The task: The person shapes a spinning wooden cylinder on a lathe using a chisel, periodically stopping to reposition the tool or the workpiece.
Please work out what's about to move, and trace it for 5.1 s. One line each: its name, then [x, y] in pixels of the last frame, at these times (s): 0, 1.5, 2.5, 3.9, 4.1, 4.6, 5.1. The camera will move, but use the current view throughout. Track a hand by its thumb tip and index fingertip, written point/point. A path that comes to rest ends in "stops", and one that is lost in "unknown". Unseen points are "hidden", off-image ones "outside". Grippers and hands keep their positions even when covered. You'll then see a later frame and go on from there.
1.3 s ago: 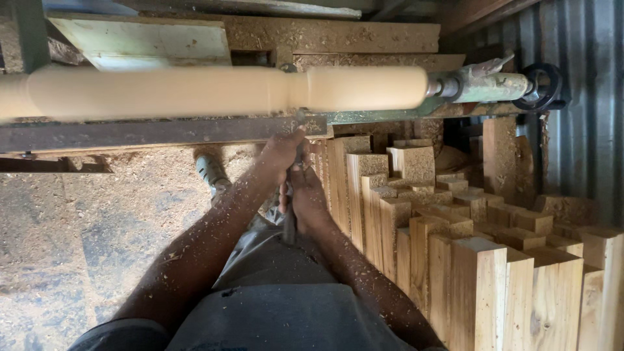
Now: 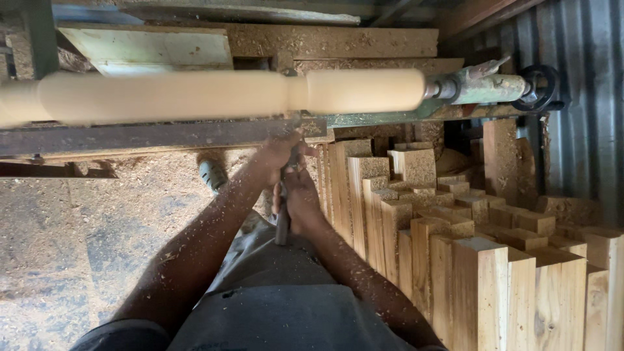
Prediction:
metal turning chisel: [286, 183] [303, 226] [176, 234] [70, 203] [59, 207] [69, 200] [46, 204]
left hand: [297, 131]/[308, 153] outside outside [64, 153]/[85, 168] [74, 153]/[90, 172] [62, 154]/[79, 172] [70, 155]/[92, 176]
right hand: [287, 170]/[278, 176] [298, 234]/[304, 237] [145, 200]/[158, 201] [44, 194]/[58, 193] [33, 194]/[42, 202] [47, 188]/[59, 209] [17, 193]/[24, 206]

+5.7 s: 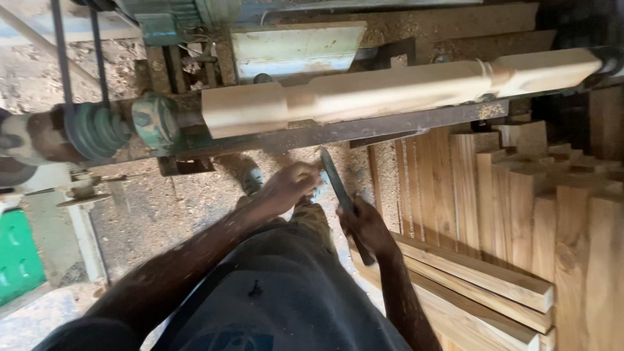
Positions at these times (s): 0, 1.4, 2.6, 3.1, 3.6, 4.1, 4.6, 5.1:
metal turning chisel: [346, 205] [369, 248] [378, 256] [393, 256] [431, 238] [497, 217] [514, 215] [519, 211]
long wooden workpiece with two grooves: [400, 90] [401, 86] [409, 87] [416, 84] [344, 117] [376, 100] [377, 93] [384, 86]
left hand: [317, 175]/[318, 177] [268, 76]/[252, 82] [281, 68]/[264, 73] [299, 105]/[287, 90] [270, 186]/[258, 130] [368, 104]/[347, 90] [385, 59]/[353, 80] [434, 61]/[418, 52]
right hand: [339, 207]/[342, 214] [362, 252]/[365, 259] [371, 259]/[373, 269] [387, 259]/[389, 262] [426, 239]/[424, 242] [490, 214]/[487, 220] [508, 213]/[505, 223] [513, 209]/[510, 218]

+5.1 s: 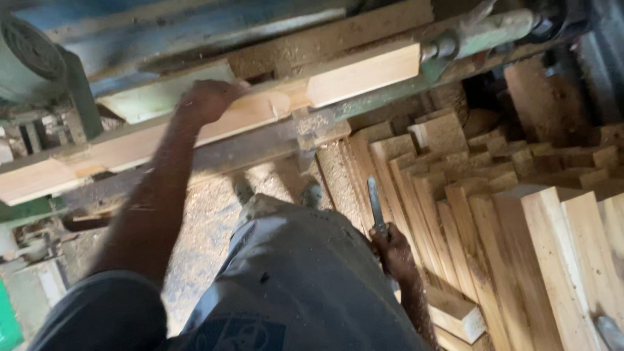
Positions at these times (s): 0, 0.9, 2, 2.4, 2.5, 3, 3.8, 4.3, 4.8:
metal turning chisel: [382, 232] [366, 216] [290, 241] [228, 246] [219, 248] [176, 230] [166, 227] [163, 226] [161, 224]
left hand: [240, 89]/[232, 82] [247, 105]/[228, 100] [0, 172]/[1, 168] outside outside [147, 199]/[178, 198] [160, 189]/[180, 196] [161, 185]/[182, 197] [160, 185]/[179, 203]
right hand: [371, 232]/[377, 241] [352, 214]/[360, 221] [286, 245]/[289, 252] [222, 245]/[230, 258] [212, 245]/[220, 257] [169, 225]/[182, 235] [145, 221]/[157, 238] [140, 221]/[149, 235] [139, 219]/[148, 236]

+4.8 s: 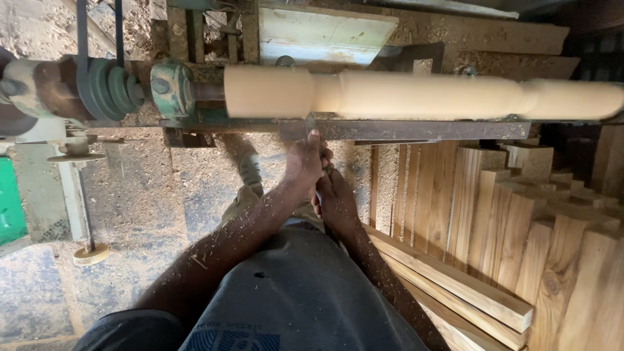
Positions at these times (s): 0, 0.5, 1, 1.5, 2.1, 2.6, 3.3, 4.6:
metal turning chisel: [318, 175] [318, 176] [314, 175] [333, 171] [325, 176] [342, 169] [326, 180] [324, 177]
left hand: [314, 132]/[328, 157] [314, 133]/[328, 156] [322, 133]/[331, 150] [318, 125]/[334, 144] [327, 131]/[332, 150] [324, 125]/[337, 139] [333, 134]/[340, 154] [329, 132]/[336, 155]
right hand: [319, 168]/[311, 185] [321, 169]/[314, 186] [316, 168]/[303, 174] [333, 164]/[331, 181] [319, 168]/[316, 165] [340, 163]/[340, 177] [329, 167]/[316, 174] [326, 167]/[314, 177]

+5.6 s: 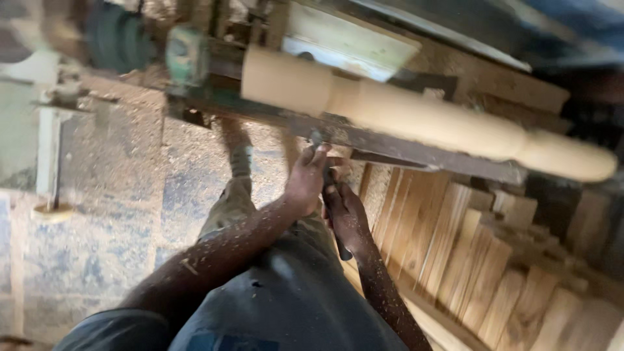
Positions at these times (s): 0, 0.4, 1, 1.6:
metal turning chisel: [330, 193] [318, 187] [309, 183] [308, 184]
left hand: [323, 147]/[332, 151] [312, 139]/[323, 153] [308, 135]/[322, 153] [307, 135]/[314, 152]
right hand: [329, 184]/[324, 195] [318, 178]/[313, 192] [310, 174]/[302, 185] [309, 173]/[302, 188]

